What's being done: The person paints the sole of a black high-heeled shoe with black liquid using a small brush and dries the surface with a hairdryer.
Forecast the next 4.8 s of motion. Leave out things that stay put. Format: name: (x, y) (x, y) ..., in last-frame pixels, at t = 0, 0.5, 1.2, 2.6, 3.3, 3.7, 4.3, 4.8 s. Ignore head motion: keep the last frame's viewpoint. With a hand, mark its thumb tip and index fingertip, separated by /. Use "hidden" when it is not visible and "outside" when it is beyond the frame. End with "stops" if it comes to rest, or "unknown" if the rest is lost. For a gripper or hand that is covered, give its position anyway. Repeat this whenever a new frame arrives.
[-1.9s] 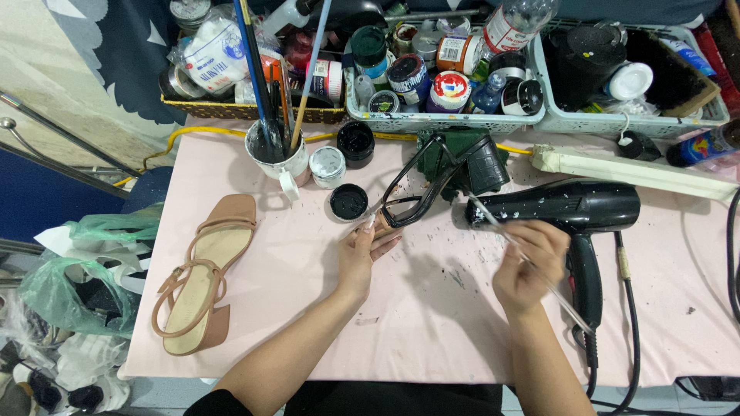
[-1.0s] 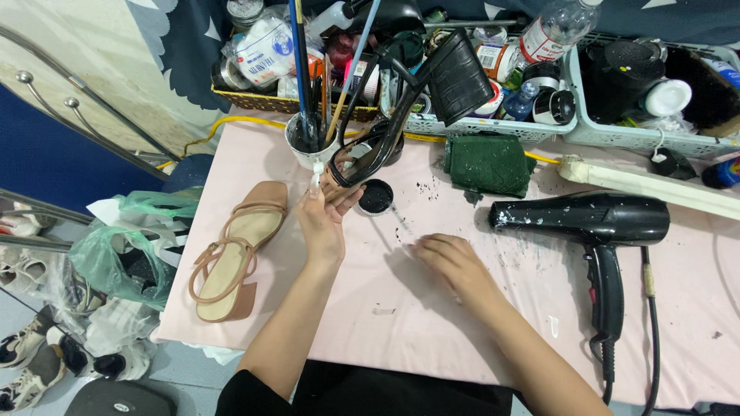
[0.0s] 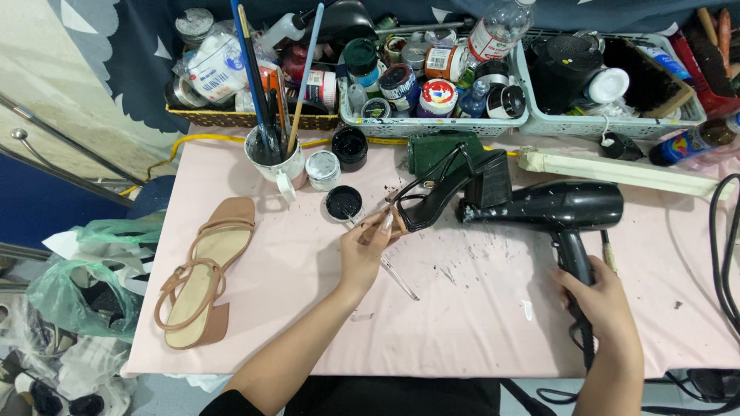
black high-heeled sandal: (445, 191) (442, 190) (440, 192) (435, 194) (430, 189) (431, 196) stops
black hairdryer: (557, 208) (616, 227) (603, 241) (578, 232) (566, 205) (587, 218) (580, 222) (598, 223)
left hand: (387, 224)/(390, 214) (385, 224)/(389, 213) (389, 224)/(389, 212) (383, 230)/(368, 216) (383, 231)/(368, 219) (384, 230)/(367, 217) stops
right hand: (554, 273)/(564, 266) (595, 288)/(613, 284) (591, 287)/(616, 281) (573, 272)/(603, 252) (573, 253)/(592, 240) (596, 267)/(613, 259) (572, 262)/(593, 248) (598, 267)/(619, 261)

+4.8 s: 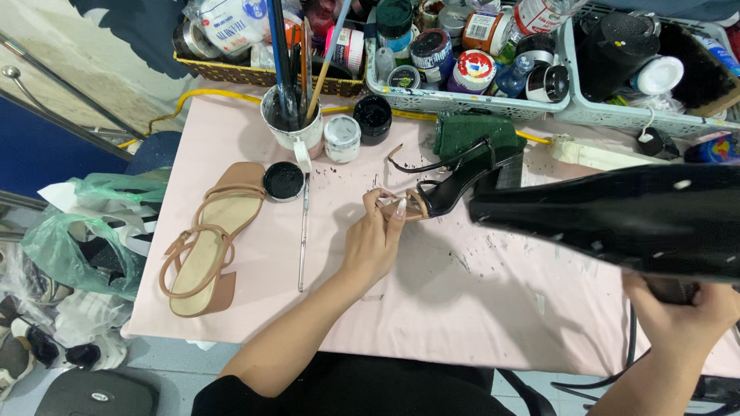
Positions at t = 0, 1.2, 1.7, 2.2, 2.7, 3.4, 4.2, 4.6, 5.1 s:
black hairdryer: (642, 223) (644, 233) (642, 227) (630, 233) (619, 232) (584, 229) (658, 227) (665, 224) (653, 224)
right hand: (629, 268)/(654, 265) (624, 272)/(651, 269) (618, 264)/(646, 265) (611, 270)/(639, 265) (604, 271)/(632, 270) (572, 262)/(607, 254) (637, 268)/(665, 269) (641, 266)/(671, 265) (632, 264)/(658, 265)

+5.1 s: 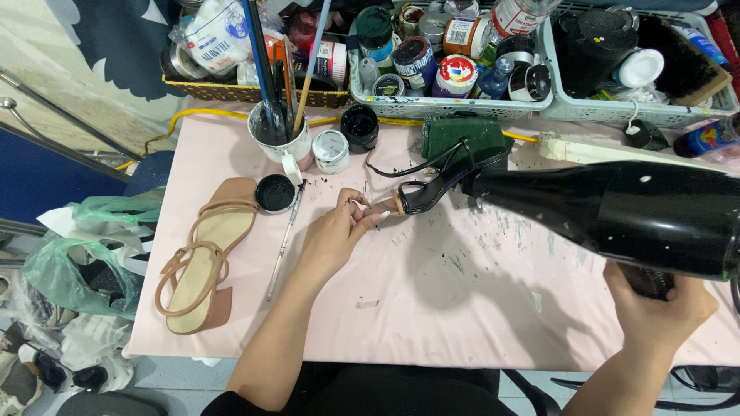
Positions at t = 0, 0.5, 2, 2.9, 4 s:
black hairdryer: (636, 217) (574, 219) (651, 212) (575, 218) (647, 217)
right hand: (618, 257)/(644, 257) (564, 256)/(588, 249) (638, 261)/(666, 261) (566, 255)/(593, 247) (635, 266)/(664, 261)

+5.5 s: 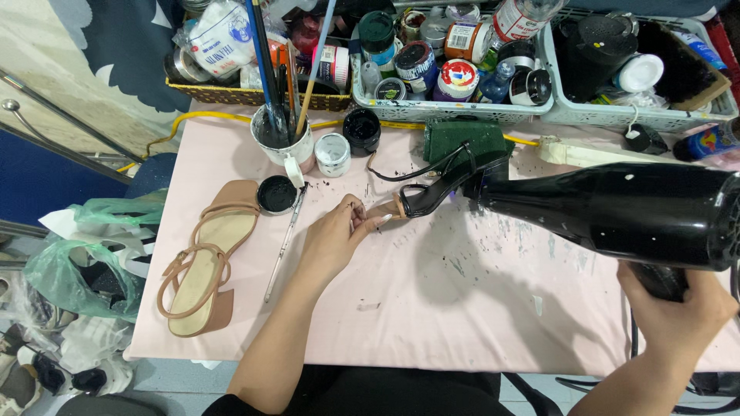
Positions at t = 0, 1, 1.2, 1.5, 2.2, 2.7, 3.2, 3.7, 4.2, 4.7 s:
thin paintbrush: (284, 243) (284, 243) (284, 243) (284, 243) (284, 243) (274, 244) (408, 174) (499, 207) (610, 225) (604, 240)
black hairdryer: (636, 215) (625, 189) (615, 200) (605, 203) (599, 195) stops
shallow round pot of black paint: (276, 194) (276, 194) (276, 194) (276, 194) (276, 194) (276, 194) (276, 194) (286, 186) (410, 259) (474, 237)
left hand: (382, 222)/(357, 220) (383, 220)/(358, 221) (383, 220)/(359, 220) (383, 219)/(357, 220) (366, 222)/(361, 215) (362, 277)/(355, 267) (289, 233)/(245, 207) (303, 202)/(243, 159) (415, 294)/(405, 221) (475, 269)/(488, 207)
right hand: (628, 261)/(657, 258) (602, 246)/(614, 255) (599, 253)/(597, 261) (592, 249)/(607, 250) (335, 261)/(321, 250) (269, 250)/(266, 249) (398, 173)/(402, 171) (514, 208)/(518, 212) (630, 235)/(621, 232) (620, 247)/(619, 249)

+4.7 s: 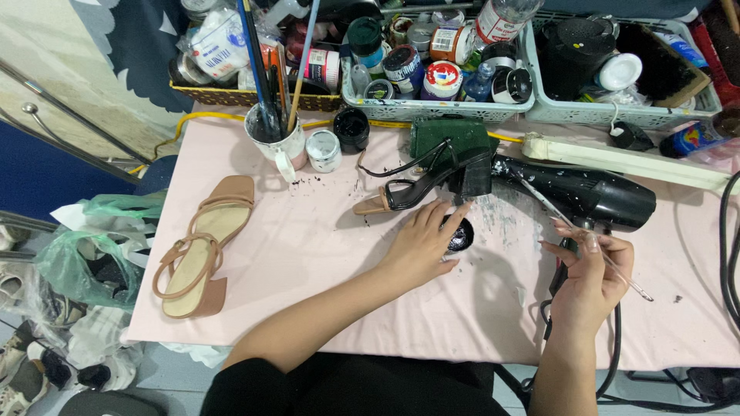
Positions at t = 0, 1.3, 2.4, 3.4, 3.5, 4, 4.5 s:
thin paintbrush: (582, 236) (526, 223) (497, 233) (491, 239) (487, 236) stops
left hand: (456, 264)/(466, 203) (364, 205)/(369, 197) (363, 204)/(371, 198) (362, 204)/(368, 199) stops
right hand: (592, 241)/(592, 243) (525, 218)/(519, 219) (484, 222)/(498, 217) (476, 226)/(488, 225) (477, 227)/(489, 225) (473, 234)/(486, 234) (465, 233)/(475, 230)

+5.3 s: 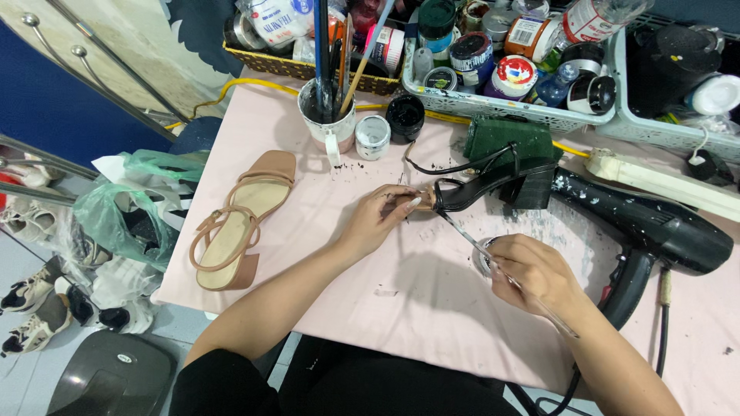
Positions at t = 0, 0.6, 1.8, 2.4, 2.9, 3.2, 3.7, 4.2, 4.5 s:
thin paintbrush: (506, 274) (513, 275) (503, 272) (526, 273) (544, 250) (545, 251) (549, 248) (583, 245) (568, 241)
right hand: (485, 265)/(503, 262) (494, 270)/(507, 266) (490, 268)/(510, 267) (516, 257)/(527, 264) (534, 240)/(545, 244) (537, 239)/(546, 244) (546, 237)/(555, 242) (570, 225)/(583, 233) (560, 227)/(572, 233)

